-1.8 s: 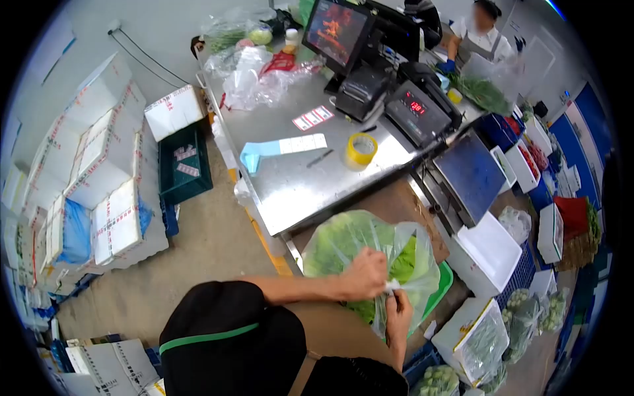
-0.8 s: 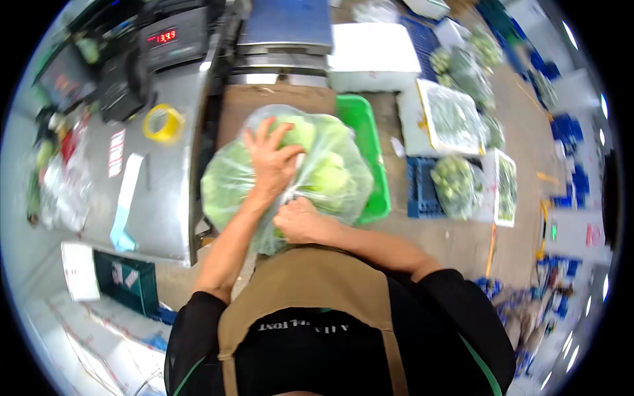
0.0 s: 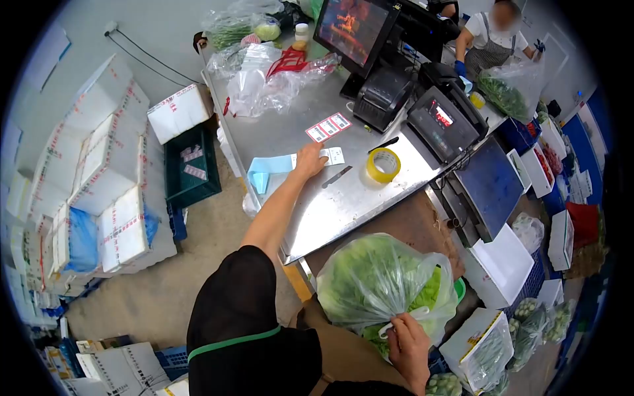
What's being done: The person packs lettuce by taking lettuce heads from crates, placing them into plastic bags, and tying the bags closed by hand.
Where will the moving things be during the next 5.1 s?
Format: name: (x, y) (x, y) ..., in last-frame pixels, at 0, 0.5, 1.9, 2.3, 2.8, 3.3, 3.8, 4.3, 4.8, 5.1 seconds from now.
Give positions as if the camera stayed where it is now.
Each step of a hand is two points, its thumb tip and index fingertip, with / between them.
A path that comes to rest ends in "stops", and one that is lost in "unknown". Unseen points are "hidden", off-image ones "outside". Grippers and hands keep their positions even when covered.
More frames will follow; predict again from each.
tied clear bag of lettuce: (384, 287) (387, 287) (383, 289) (383, 289) (383, 289) (385, 287) (386, 287) (404, 313) (447, 342) (480, 327)
blue-backed label strip: (294, 163) (291, 166) (360, 218) (284, 148) (312, 192) stops
small white label sticker: hidden hidden (437, 219) (447, 251) (456, 283) (458, 293) (456, 288) (478, 317) (522, 338) (545, 324)
left hand: (325, 158)/(323, 145) (322, 164)/(321, 150) (375, 212)/(386, 191) (298, 129)/(307, 111) (372, 311)/(378, 299) (413, 340)/(412, 316) (412, 322)/(411, 314) (449, 352)/(454, 346) (525, 377)/(520, 381) (543, 363)/(539, 367)
right hand: (391, 333)/(394, 321) (381, 311)/(382, 301) (453, 220)/(450, 216) (508, 299)/(509, 299) (484, 286)/(493, 274) (481, 319)/(487, 309) outside outside (488, 344)/(480, 341) (515, 336)/(512, 332)

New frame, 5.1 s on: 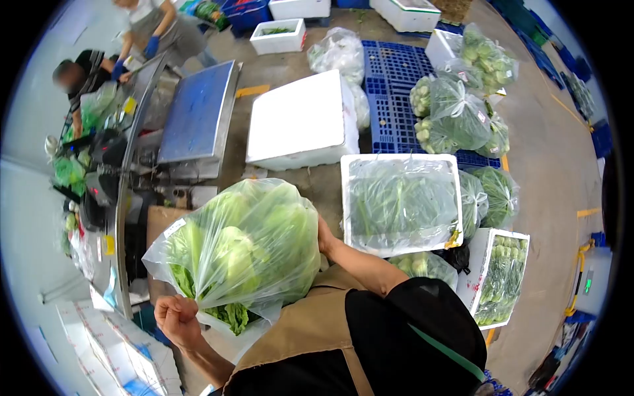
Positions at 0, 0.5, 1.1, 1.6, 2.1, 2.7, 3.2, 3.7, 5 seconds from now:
tied clear bag of lettuce: (238, 252) (251, 144) (269, 98) (259, 93) (291, 80) (391, 32) (407, 47) stops
small white label sticker: (174, 228) (211, 86) (245, 33) (228, 36) (326, 1) outside hidden hidden hidden
left hand: (171, 302)/(176, 309) (193, 120)/(193, 123) (220, 45)/(218, 48) (215, 48)/(214, 47) (304, 5)/(306, 1) outside (404, 37)/(407, 38) (329, 72)/(336, 73) (351, 210)/(354, 206)
right hand: (310, 207)/(293, 211) (327, 110)/(314, 110) (338, 73)/(326, 72) (321, 62)/(309, 63) (349, 73)/(332, 76) (421, 44)/(417, 54) (411, 151)/(407, 159) (389, 82)/(387, 88) (276, 124)/(278, 126)

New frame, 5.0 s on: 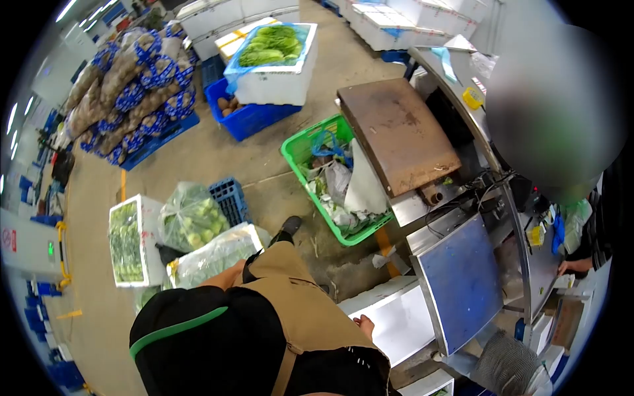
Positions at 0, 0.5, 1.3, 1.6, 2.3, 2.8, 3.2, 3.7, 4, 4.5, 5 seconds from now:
large clear plastic bag: hidden hidden hidden hidden (414, 78) (377, 32) (334, 5) (303, 9) (297, 19) (308, 38) (320, 67)
left hand: (253, 267)/(252, 270) (245, 158)/(248, 160) (210, 109)/(213, 111) (289, 29)/(290, 31) (403, 82)/(403, 77) (380, 34)/(380, 36) outside (293, 8)/(296, 9) (299, 14)/(302, 14) (310, 36)/(317, 36) (320, 53)/(322, 54)
right hand: (362, 315)/(361, 315) (317, 271)/(315, 272) (385, 103)/(388, 105) (431, 61)/(433, 60) (435, 64)/(437, 65) (434, 59)/(441, 58) (361, 16)/(362, 23) (333, 19)/(334, 22) (323, 40)/(321, 45) (315, 60)/(317, 62) (327, 93)/(326, 97)

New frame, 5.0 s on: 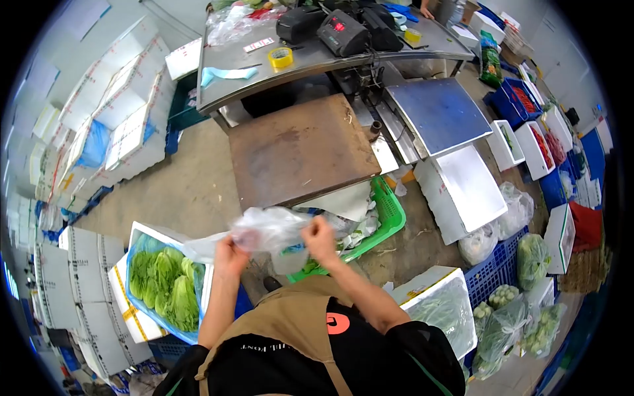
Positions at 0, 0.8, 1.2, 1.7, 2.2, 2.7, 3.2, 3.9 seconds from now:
large clear plastic bag: (263, 233) (325, 220) (277, 185) (283, 181) (269, 162) (273, 157) (288, 144) (288, 144)
large green lettuce head: (173, 272) (173, 272) (173, 272) (173, 272) (173, 272) (173, 272) (173, 272) (164, 263)
left hand: (233, 230)/(237, 227) (262, 295)/(262, 280) (295, 205)/(294, 202) (231, 222)/(232, 215) (249, 121)/(241, 120) (271, 179)/(275, 170) (211, 205)/(211, 195) (152, 271)/(141, 260)
right hand: (307, 228)/(312, 230) (340, 189)/(338, 171) (306, 176)/(307, 157) (318, 122)/(321, 102) (304, 201)/(304, 195) (288, 108)/(302, 110) (253, 157)/(253, 154) (160, 258)/(158, 250)

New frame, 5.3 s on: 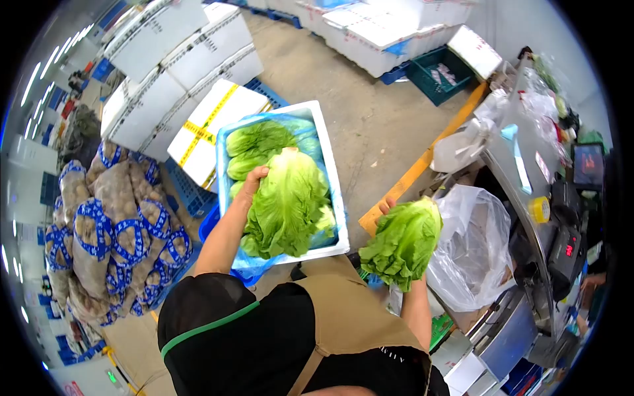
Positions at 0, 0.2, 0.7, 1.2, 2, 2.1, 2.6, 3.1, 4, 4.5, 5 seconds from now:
large clear plastic bag: (471, 247) (471, 247) (471, 247) (471, 247) (477, 260) (480, 262) (473, 271) (447, 261) (503, 262) (461, 263) (477, 257)
large green lettuce head: (285, 201) (359, 212) (474, 254) (503, 232) (495, 253) (500, 254) (487, 264) (482, 273) (496, 266) (486, 274) (495, 263)
large green lettuce head: (403, 243) (409, 232) (449, 282) (456, 271) (458, 286) (466, 287) (468, 286) (469, 292) (486, 286) (477, 295) (483, 288)
left hand: (268, 169)/(291, 156) (354, 162)/(381, 161) (499, 228)/(499, 234) (516, 233)/(509, 235) (526, 270)/(525, 268) (525, 270)/(525, 268) (489, 261)/(491, 267) (451, 243)/(459, 242) (546, 262)/(544, 266) (464, 225)/(469, 230) (494, 238)/(498, 241)
right hand: (423, 217)/(398, 203) (439, 208)/(416, 192) (480, 274)/(469, 255) (487, 267)/(483, 253) (489, 291)/(484, 283) (493, 292)/(490, 285) (487, 288)/(486, 295) (492, 285)/(493, 300) (494, 258)/(496, 277) (489, 269)/(489, 276) (496, 262)/(501, 276)

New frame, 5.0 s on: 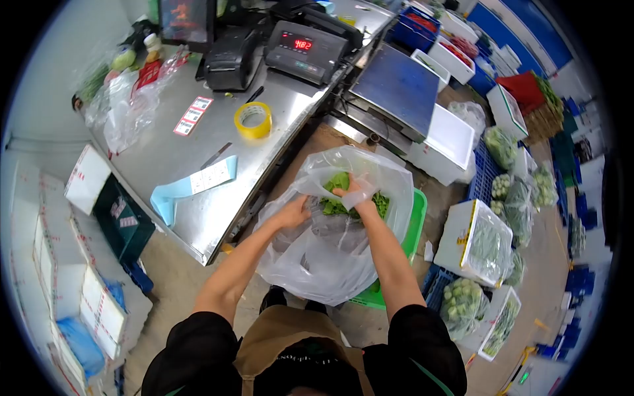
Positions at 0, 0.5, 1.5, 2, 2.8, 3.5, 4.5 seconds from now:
large clear plastic bag: (335, 226) (341, 225) (341, 225) (341, 225) (341, 225) (341, 225) (341, 195)
small green lettuce head: hidden hidden outside outside outside (357, 390) (341, 168)
left hand: (310, 214)/(310, 197) (355, 256)/(356, 252) outside outside outside (304, 242)/(302, 216) (307, 118)/(307, 121)
right hand: (336, 192)/(351, 174) (357, 364)/(366, 362) outside outside outside outside/(373, 377) (332, 164)/(343, 160)

